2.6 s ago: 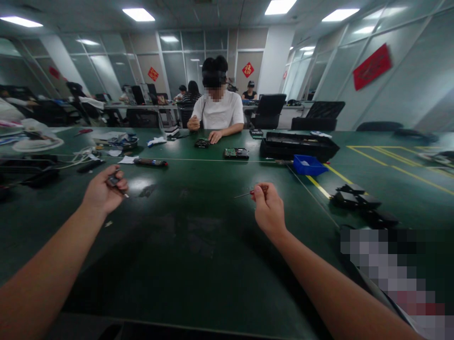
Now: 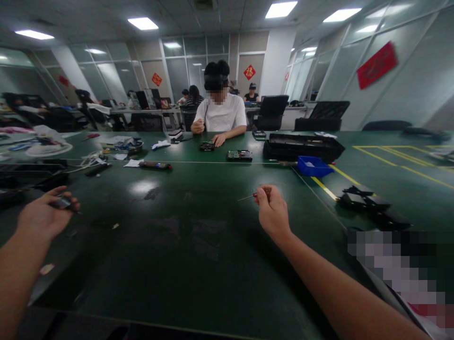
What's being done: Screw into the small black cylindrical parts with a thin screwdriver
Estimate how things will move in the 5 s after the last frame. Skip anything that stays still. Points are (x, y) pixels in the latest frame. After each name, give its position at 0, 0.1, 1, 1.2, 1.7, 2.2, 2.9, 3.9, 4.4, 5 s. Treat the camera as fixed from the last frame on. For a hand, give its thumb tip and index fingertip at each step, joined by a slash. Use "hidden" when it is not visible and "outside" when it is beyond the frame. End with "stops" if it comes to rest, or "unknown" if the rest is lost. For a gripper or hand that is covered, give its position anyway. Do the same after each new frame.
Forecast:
thin red-handled screwdriver: (254, 195) (254, 194) (253, 196) (249, 197) (247, 198) (246, 200) (246, 202) (246, 199) (250, 201) (247, 199)
small black cylindrical part: (62, 202) (76, 198) (226, 206) (222, 208) stops
left hand: (67, 199)/(66, 192) (82, 194)/(81, 186) (229, 207)/(235, 202) (224, 213)/(230, 204) (224, 210)/(228, 199) (225, 211)/(229, 198) (225, 211)/(229, 200) (225, 211)/(229, 199) (225, 213)/(231, 202) (226, 211)/(229, 199)
right hand: (260, 189)/(256, 191) (260, 189)/(256, 191) (258, 190)/(255, 192) (252, 193)/(249, 193) (252, 192)/(250, 193) (248, 192)/(253, 208) (249, 194)/(243, 200) (250, 193)/(248, 192) (259, 189)/(254, 196) (247, 191)/(248, 200)

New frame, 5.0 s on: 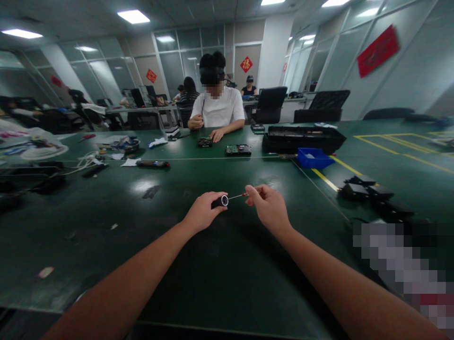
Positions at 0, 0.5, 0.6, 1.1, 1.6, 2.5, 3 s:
thin red-handled screwdriver: (246, 194) (246, 196) (245, 196) (248, 192) (252, 192) (258, 185) (259, 184)
small black cylindrical part: (221, 201) (221, 201) (220, 200) (221, 201) (220, 201) (233, 196) (221, 188)
left hand: (226, 207)/(228, 194) (225, 206)/(228, 194) (225, 206)/(228, 194) (225, 206)/(230, 193) (225, 206)/(227, 196) (240, 199)/(239, 195) (231, 187)/(231, 184)
right hand: (247, 186)/(248, 195) (249, 189)/(244, 195) (250, 190)/(243, 191) (252, 184)/(248, 188) (259, 184)/(255, 188) (264, 181)/(261, 180) (265, 181)/(262, 180)

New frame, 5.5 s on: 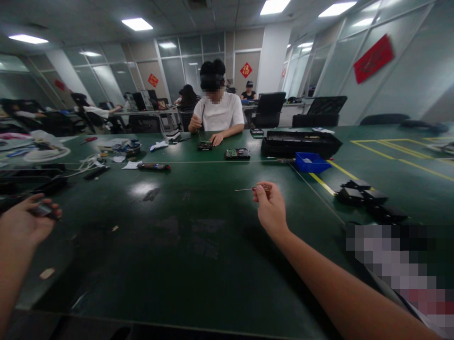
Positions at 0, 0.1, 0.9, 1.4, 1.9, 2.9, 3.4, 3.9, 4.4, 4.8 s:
thin red-handled screwdriver: (253, 189) (253, 189) (253, 189) (250, 192) (244, 196) (242, 199) (242, 201) (244, 196) (250, 195) (246, 198)
small black cylindrical part: (43, 210) (55, 205) (194, 188) (216, 204) (216, 203) (217, 204) (218, 204) (219, 204) (219, 204) (222, 207)
left hand: (53, 204)/(49, 199) (62, 202)/(59, 195) (195, 186)/(201, 175) (217, 206)/(223, 197) (219, 208)/(225, 198) (222, 209)/(225, 197) (222, 208)/(225, 196) (224, 209)/(228, 197) (223, 210)/(227, 199) (226, 214)/(230, 202)
right hand: (258, 186)/(256, 185) (259, 186)/(256, 185) (258, 186)/(256, 185) (253, 188)/(251, 187) (247, 191)/(244, 192) (242, 193)/(245, 203) (245, 194)/(238, 195) (249, 189)/(245, 192) (257, 186)/(252, 191) (249, 191)/(246, 195)

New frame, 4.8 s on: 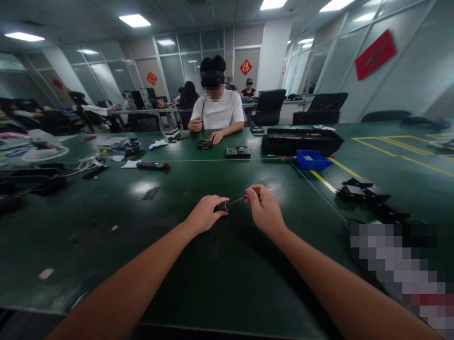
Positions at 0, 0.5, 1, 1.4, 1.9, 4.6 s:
small black cylindrical part: (222, 206) (223, 204) (203, 187) (221, 203) hidden hidden
left hand: (226, 212)/(230, 200) (227, 210)/(229, 199) (214, 184)/(212, 185) (229, 207)/(230, 204) (222, 194)/(222, 197) (62, 201)/(58, 191)

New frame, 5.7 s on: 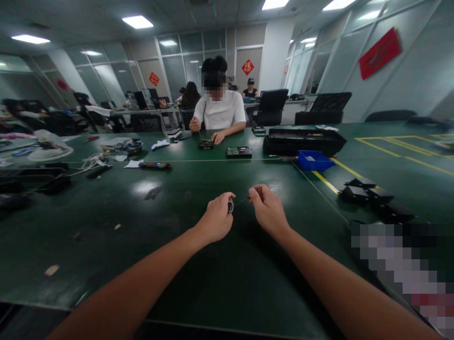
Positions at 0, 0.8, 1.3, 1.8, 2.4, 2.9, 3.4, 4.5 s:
thin red-handled screwdriver: (249, 197) (248, 194) (246, 197) (246, 198) (247, 195) (252, 197) (249, 195) (257, 190)
small black cylindrical part: (229, 206) (223, 202) (222, 202) (222, 203) (222, 201) (225, 204) (225, 203) (216, 196)
left hand: (232, 211)/(238, 197) (227, 208)/(231, 196) (227, 208)/(230, 196) (227, 209)/(230, 197) (228, 208)/(230, 196) (228, 210)/(233, 198) (229, 210)/(233, 197) (225, 198)/(224, 193)
right hand: (252, 189)/(250, 193) (252, 188)/(249, 190) (247, 194)/(247, 198) (250, 191)/(244, 189) (251, 189)/(249, 188) (261, 184)/(256, 191) (253, 187)/(249, 192) (266, 182)/(261, 186)

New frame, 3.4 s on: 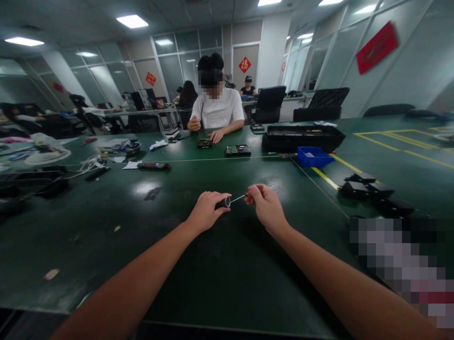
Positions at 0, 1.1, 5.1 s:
thin red-handled screwdriver: (248, 194) (256, 187) (253, 189)
small black cylindrical part: (224, 202) (215, 195) hidden
left hand: (229, 209)/(232, 196) (224, 196)/(223, 192) (55, 204)/(55, 194)
right hand: (252, 185)/(248, 190) (264, 179)/(259, 183) (260, 181)/(256, 185)

